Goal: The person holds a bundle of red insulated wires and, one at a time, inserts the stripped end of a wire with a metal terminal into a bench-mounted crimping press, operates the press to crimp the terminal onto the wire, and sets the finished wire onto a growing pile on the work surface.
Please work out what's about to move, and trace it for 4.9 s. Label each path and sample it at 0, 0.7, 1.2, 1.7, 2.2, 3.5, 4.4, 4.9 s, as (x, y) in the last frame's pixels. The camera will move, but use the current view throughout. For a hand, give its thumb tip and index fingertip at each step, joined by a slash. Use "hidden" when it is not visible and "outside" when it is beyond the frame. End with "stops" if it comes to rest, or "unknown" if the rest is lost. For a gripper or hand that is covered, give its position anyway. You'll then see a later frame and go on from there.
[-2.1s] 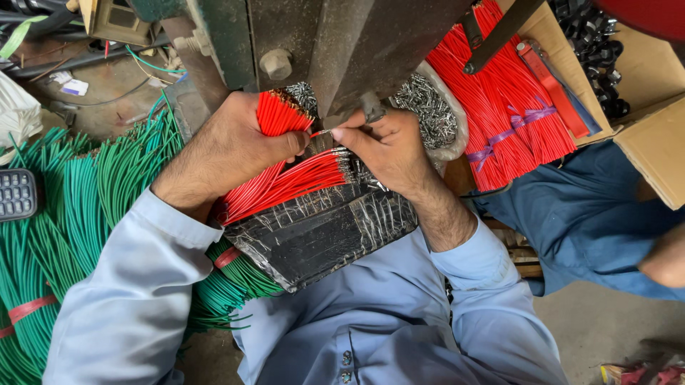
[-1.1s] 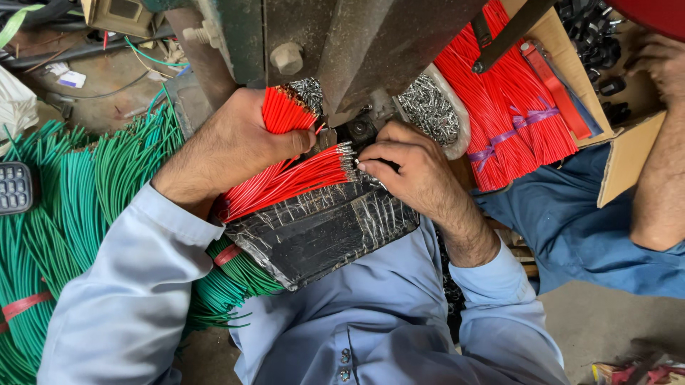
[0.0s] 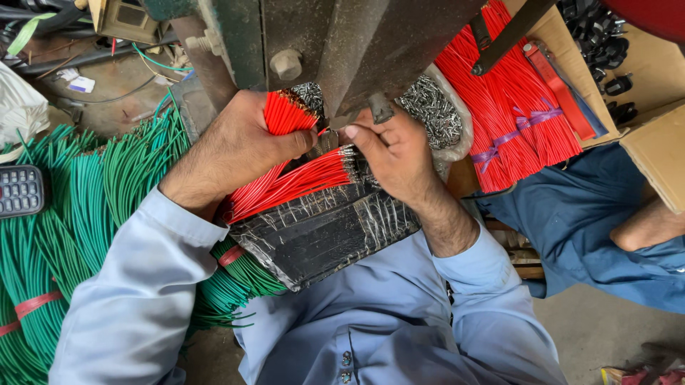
single red wire: hidden hidden hidden hidden hidden (310, 137) (299, 160) (299, 160)
right hand: (353, 131)/(353, 124) (342, 134)/(343, 132) (376, 167)/(380, 157) (354, 127)/(351, 127) (344, 133)/(342, 131) (349, 130)/(350, 129) (370, 179)/(369, 170) (374, 132)/(368, 128)

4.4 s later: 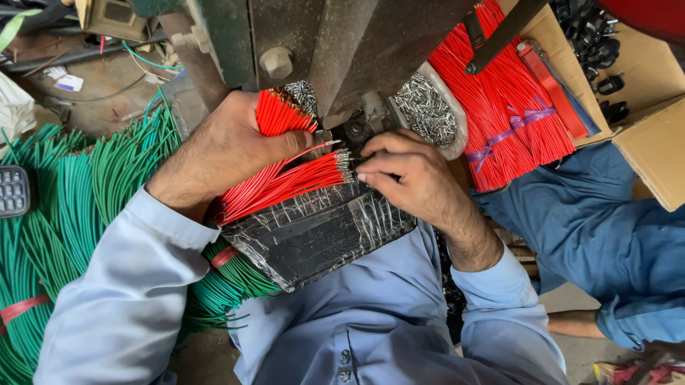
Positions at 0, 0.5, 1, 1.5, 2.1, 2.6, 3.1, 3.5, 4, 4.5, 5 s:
single red wire: hidden hidden (315, 133) (301, 157) (295, 158) (295, 158) hidden hidden hidden hidden hidden
right hand: (364, 178)/(364, 170) (368, 132)/(363, 127) (340, 130)/(342, 133) (347, 147)/(340, 136) (371, 134)/(366, 131) (339, 130)/(344, 134) (344, 146)/(339, 136) (374, 176)/(380, 164) (387, 156)/(385, 151) (392, 145)/(390, 143) (349, 130)/(347, 127)

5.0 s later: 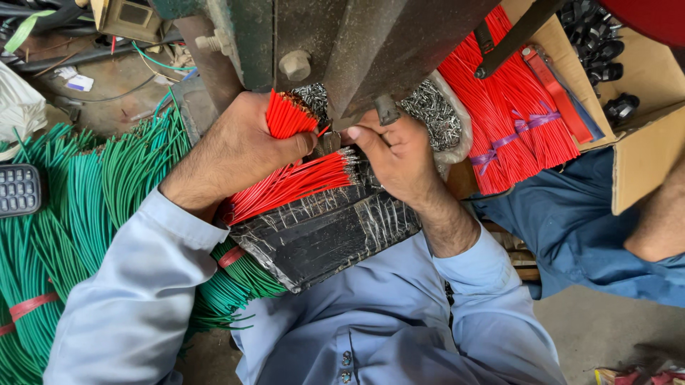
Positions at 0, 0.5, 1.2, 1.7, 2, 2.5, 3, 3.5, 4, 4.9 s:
right hand: (355, 132)/(353, 129) (346, 133)/(351, 134) (388, 178)/(384, 165) (360, 136)/(357, 128) (346, 132)/(351, 135) (352, 146)/(346, 136) (384, 173)/(384, 161) (375, 132)/(368, 128) (345, 133)/(350, 137) (377, 174)/(376, 169)

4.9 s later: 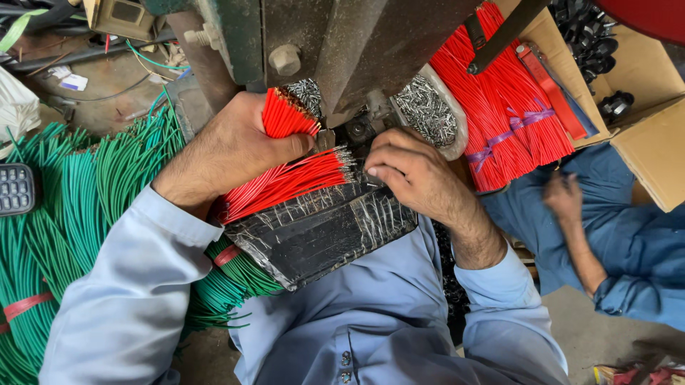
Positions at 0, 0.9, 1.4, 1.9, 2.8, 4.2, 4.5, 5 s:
right hand: (373, 172)/(372, 167) (340, 130)/(343, 132) (351, 147)/(344, 135) (379, 159)/(377, 152) (343, 129)/(338, 128) (341, 129)/(344, 128) (343, 129)/(341, 124) (396, 176)/(385, 165)

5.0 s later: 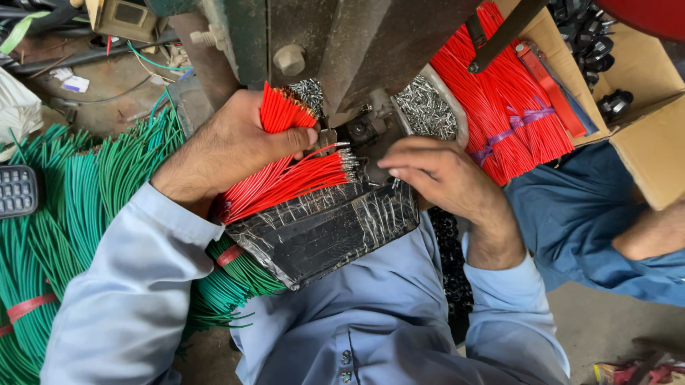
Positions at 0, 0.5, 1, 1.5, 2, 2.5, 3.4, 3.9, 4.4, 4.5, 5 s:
right hand: (397, 176)/(386, 165) (384, 164)/(381, 158) (369, 127)/(363, 121) (341, 129)/(343, 132) (347, 143)/(342, 133) (381, 157)/(379, 149) (341, 128)/(339, 125) (340, 130)/(338, 128) (376, 195)/(373, 182) (373, 191)/(373, 183) (364, 131)/(355, 127)

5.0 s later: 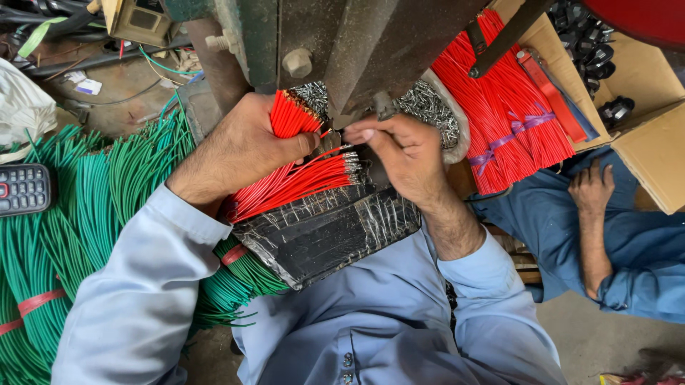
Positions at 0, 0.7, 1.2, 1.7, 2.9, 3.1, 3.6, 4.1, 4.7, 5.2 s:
single red wire: (324, 134) (324, 134) (312, 155) hidden hidden hidden hidden hidden hidden hidden
handful of small metal terminals: hidden hidden hidden (426, 131) (383, 180) stops
right hand: (367, 134)/(359, 131) (347, 134)/(346, 132) (356, 150)/(352, 142) (421, 133)/(416, 118) (391, 175)/(381, 167) (395, 152)/(389, 141) (354, 136)/(352, 129) (353, 129)/(352, 127) (345, 133)/(343, 129) (385, 148)/(378, 141)

